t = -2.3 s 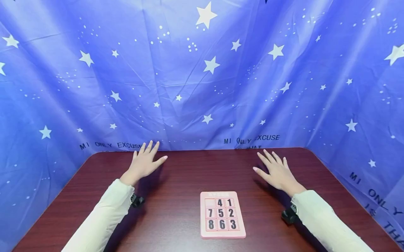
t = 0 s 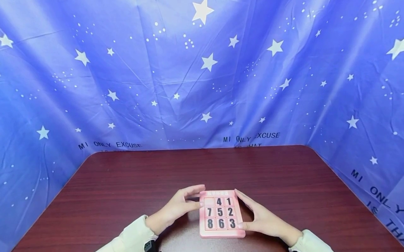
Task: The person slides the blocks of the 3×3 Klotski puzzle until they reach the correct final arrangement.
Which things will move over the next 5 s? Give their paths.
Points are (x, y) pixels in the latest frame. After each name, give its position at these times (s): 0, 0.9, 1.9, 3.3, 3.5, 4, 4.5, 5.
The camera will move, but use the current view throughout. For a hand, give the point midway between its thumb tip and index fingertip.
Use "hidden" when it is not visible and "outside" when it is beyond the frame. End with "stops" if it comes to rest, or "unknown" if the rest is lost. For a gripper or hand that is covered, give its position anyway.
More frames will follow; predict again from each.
pink tile number 7: (210, 212) (210, 212) (210, 212) (208, 201) stops
left hand: (206, 197) (211, 212) (212, 212) (211, 200) (210, 201) (212, 215) (214, 221) (213, 221)

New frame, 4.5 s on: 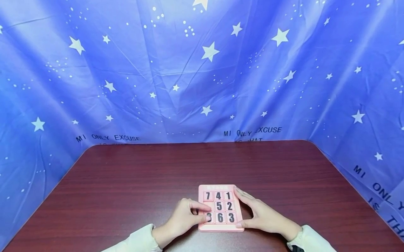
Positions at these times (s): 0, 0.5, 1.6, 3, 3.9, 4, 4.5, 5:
pink tile number 8: (209, 218) (208, 217) (208, 206) hidden (208, 206) stops
pink tile number 6: (220, 218) (220, 218) (220, 218) (220, 218) (217, 218) (216, 218) (213, 218) (210, 218)
left hand: (213, 217) (213, 216) (213, 206) (225, 217) (221, 217) (220, 218) (217, 218) (214, 219)

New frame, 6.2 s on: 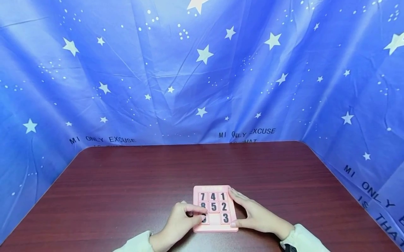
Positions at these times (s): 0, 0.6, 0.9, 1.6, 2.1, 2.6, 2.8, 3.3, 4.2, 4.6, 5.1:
pink tile number 3: (225, 218) (225, 218) (225, 218) (225, 216) (225, 216) (226, 215) (225, 216) (217, 216) stops
left hand: (209, 218) (224, 216) (229, 217) (231, 216) (231, 215) (233, 214) (232, 213) (226, 216) (228, 208) stops

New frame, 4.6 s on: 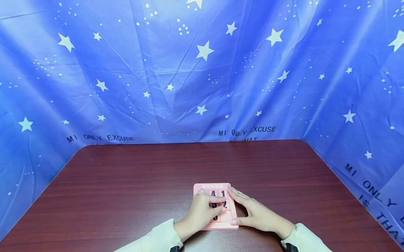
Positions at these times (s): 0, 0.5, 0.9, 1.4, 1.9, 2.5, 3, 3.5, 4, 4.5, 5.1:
pink tile number 2: (225, 204) (224, 206) (225, 210) (225, 215) stops
pink tile number 1: (223, 194) (223, 194) (223, 194) (223, 194) (223, 194) (223, 194) (223, 194) (224, 194) (224, 200) (225, 204) (225, 204)
left hand: (230, 206) (230, 209) (229, 212) (230, 215) (228, 210) (226, 196) (225, 193) (225, 193) (226, 198) (226, 203) (217, 193)

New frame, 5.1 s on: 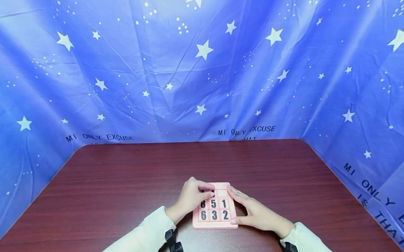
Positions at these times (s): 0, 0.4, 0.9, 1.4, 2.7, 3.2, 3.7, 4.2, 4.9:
pink tile number 4: (213, 193) (213, 193) (214, 193) (216, 194) (222, 193) stops
left hand: (217, 192) (215, 191) (218, 192) (221, 192) (226, 191) (211, 192) (204, 193) (203, 194) (210, 194)

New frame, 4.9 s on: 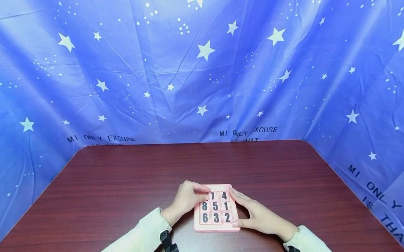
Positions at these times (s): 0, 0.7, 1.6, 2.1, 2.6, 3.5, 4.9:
pink tile number 8: (205, 206) (205, 206) (205, 207) (205, 206) (204, 207) (204, 199) (204, 195)
left hand: (212, 196) (214, 196) (209, 204) (208, 205) (208, 205) (207, 199) (206, 194)

